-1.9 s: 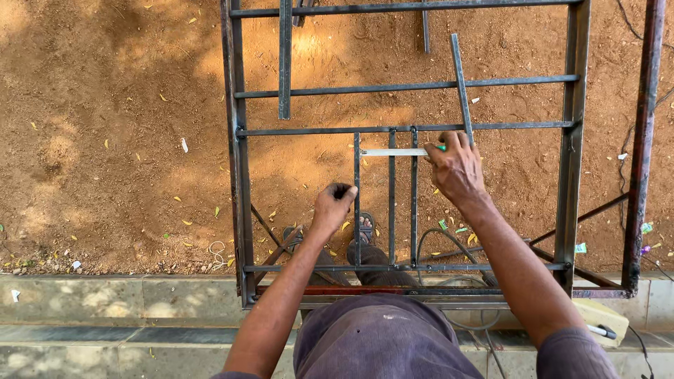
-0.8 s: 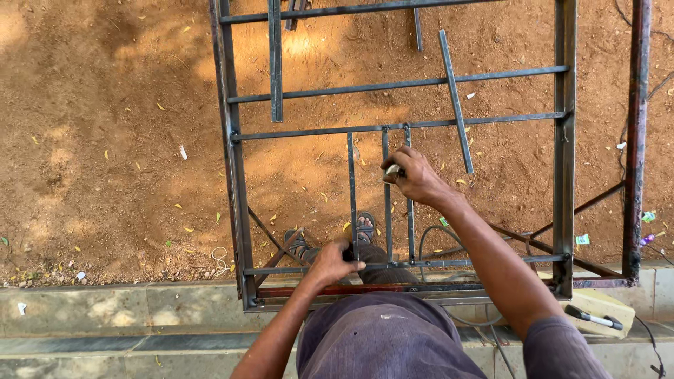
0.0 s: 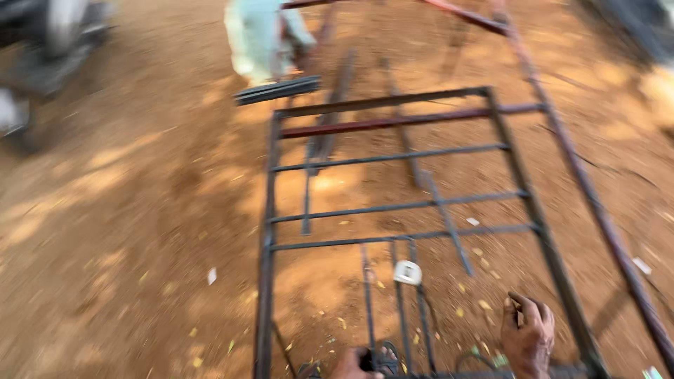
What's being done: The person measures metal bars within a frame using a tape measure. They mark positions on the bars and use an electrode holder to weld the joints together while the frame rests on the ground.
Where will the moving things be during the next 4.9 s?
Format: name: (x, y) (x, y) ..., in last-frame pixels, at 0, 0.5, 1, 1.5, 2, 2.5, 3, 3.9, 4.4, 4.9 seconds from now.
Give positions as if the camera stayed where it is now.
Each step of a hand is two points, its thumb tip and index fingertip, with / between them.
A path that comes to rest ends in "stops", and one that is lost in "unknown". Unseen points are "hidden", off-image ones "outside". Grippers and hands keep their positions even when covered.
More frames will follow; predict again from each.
black electrode holder with welding rod: hidden outside outside outside (431, 298) (385, 279) stops
short square steel bar: (369, 305) (345, 297) (361, 298) (370, 299) (374, 301) stops
left hand: (383, 362)/(375, 353) (356, 373)/(352, 360) (373, 377)/(363, 366) (384, 377)/(372, 374) stops
right hand: (504, 303)/(511, 296) outside outside outside (416, 326)/(452, 281) (380, 309)/(405, 260) (379, 311)/(400, 267) (381, 316)/(403, 268) stops

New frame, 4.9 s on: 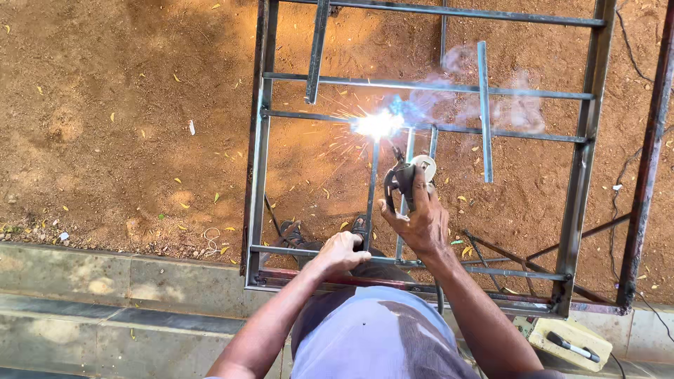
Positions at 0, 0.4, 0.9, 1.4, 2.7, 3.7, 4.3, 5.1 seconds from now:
black electrode holder with welding rod: (401, 179) (432, 202) (443, 277) (420, 319) (350, 333) (346, 330) (342, 336) (487, 333)
left hand: (369, 258)/(359, 252) (369, 257)/(360, 252) (368, 252)/(364, 245) (369, 251)/(363, 247) (374, 195)/(367, 196) (375, 194)/(361, 200) (373, 199)/(365, 204) (379, 190)/(372, 165)
right hand: (384, 206)/(424, 165) (404, 224)/(452, 187) (409, 285)/(461, 255) (386, 318)/(442, 294) (323, 329)/(379, 320) (319, 326)/(374, 316) (317, 331)/(371, 320) (477, 315)/(496, 331)

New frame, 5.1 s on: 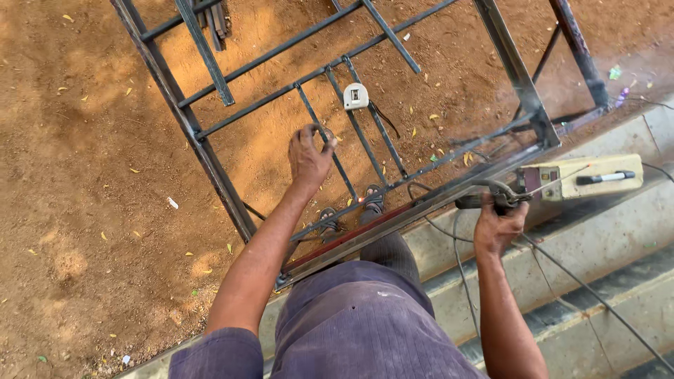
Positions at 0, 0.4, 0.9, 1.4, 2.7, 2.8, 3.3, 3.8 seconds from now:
white and green tape measure: (356, 97) (353, 98) (370, 127) (385, 206) (290, 216) (290, 217) (290, 216) (244, 142)
left hand: (337, 142)/(318, 125) (386, 116)/(356, 80) (387, 116)/(369, 118) (407, 230)/(382, 177) (302, 214)/(294, 212) (302, 213)/(294, 211) (302, 211)/(294, 210) (254, 139)/(248, 138)
right hand: (482, 191)/(507, 194) (479, 194)/(498, 192) (451, 212)/(454, 211) (380, 199)/(377, 192) (422, 185)/(423, 179) (423, 187)/(424, 181) (415, 192)/(417, 186) (413, 197)/(416, 192)

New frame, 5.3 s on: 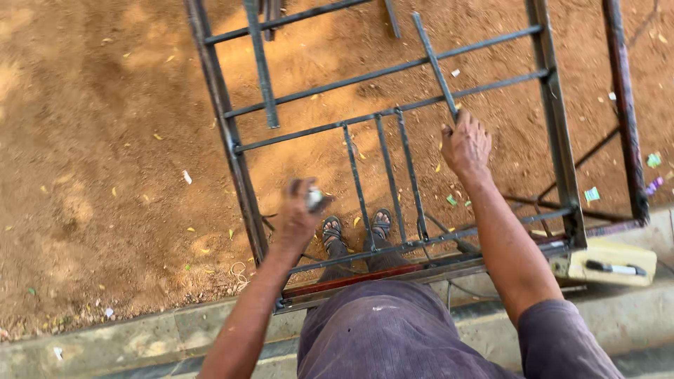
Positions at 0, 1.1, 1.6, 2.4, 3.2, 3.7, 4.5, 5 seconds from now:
white and green tape measure: (313, 197) (408, 189) (408, 189) (412, 186) (469, 191) (471, 201) (481, 191) (475, 192)
short square steel bar: (437, 69) (394, 192) (323, 220) (336, 195) (334, 193) (337, 195) (341, 195) (340, 189)
left hand: (334, 202)/(313, 179) (390, 200)/(391, 191) (343, 216)/(338, 210) (351, 195)/(342, 191) (353, 195)/(347, 194) (359, 201)/(344, 196) (353, 208)/(341, 190) (349, 204)/(341, 187)
right hand: (443, 122)/(463, 109) (407, 236)/(409, 234) (419, 220)/(427, 209) (412, 185)/(429, 173) (477, 188)/(481, 184) (480, 196)/(484, 195) (495, 185)/(491, 183) (487, 185)/(482, 184)

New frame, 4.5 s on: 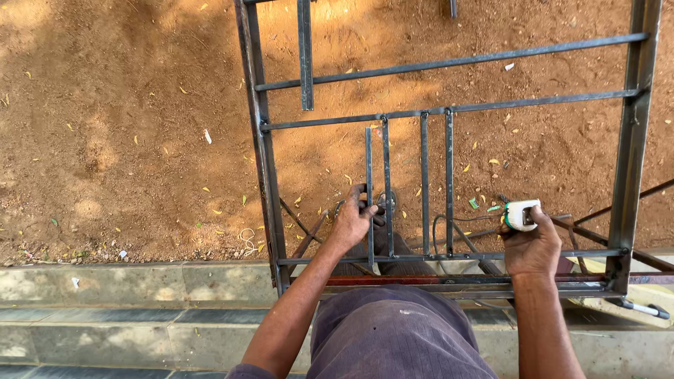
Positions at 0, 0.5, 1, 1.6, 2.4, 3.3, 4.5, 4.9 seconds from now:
white and green tape measure: (521, 215) (514, 215) (506, 217) (505, 213) (510, 217) (502, 217) (500, 228) (499, 231)
short square steel bar: (370, 198) (370, 192) (369, 193) (370, 193) (359, 185) hidden hidden hidden
short square steel bar: (302, 37) (302, 37) (302, 37) (302, 37) (302, 37) (302, 32) (367, 191) (368, 188)
left hand: (376, 207)/(366, 186) (373, 202)/(367, 182) (373, 202)/(368, 184) (382, 207)/(376, 195) (368, 198)/(358, 189) (299, 61)/(283, 55) (368, 196)/(374, 196) (370, 193)/(375, 193)
right hand: (538, 210)/(533, 207) (528, 209)/(523, 207) (522, 210)/(516, 208) (520, 207)/(513, 205) (525, 209)/(515, 204) (516, 206)/(509, 204) (515, 220)/(509, 216) (514, 223)/(507, 218)

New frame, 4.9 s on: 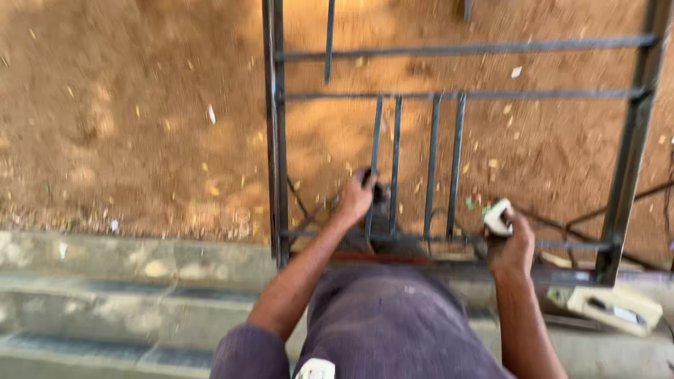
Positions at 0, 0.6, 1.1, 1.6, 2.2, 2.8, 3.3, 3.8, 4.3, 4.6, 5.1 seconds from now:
white and green tape measure: (498, 218) (492, 223) (490, 222) (486, 222) (485, 221) (485, 221) (464, 263) (437, 269) stops
left hand: (375, 174)/(380, 175) (375, 179)/(379, 179) (375, 170)/(384, 177) (370, 166)/(380, 179) (370, 165)/(379, 178) (370, 163)/(380, 177) (369, 157)/(379, 172) (367, 156)/(376, 170) (368, 156)/(378, 168) (368, 155)/(381, 165) (372, 159)/(383, 161)
right hand: (513, 212)/(506, 208) (504, 216)/(499, 212) (500, 214)/(495, 211) (496, 213)/(492, 210) (494, 212)/(490, 208) (493, 212)/(490, 208) (462, 252)/(457, 245) (430, 261)/(432, 257) stops

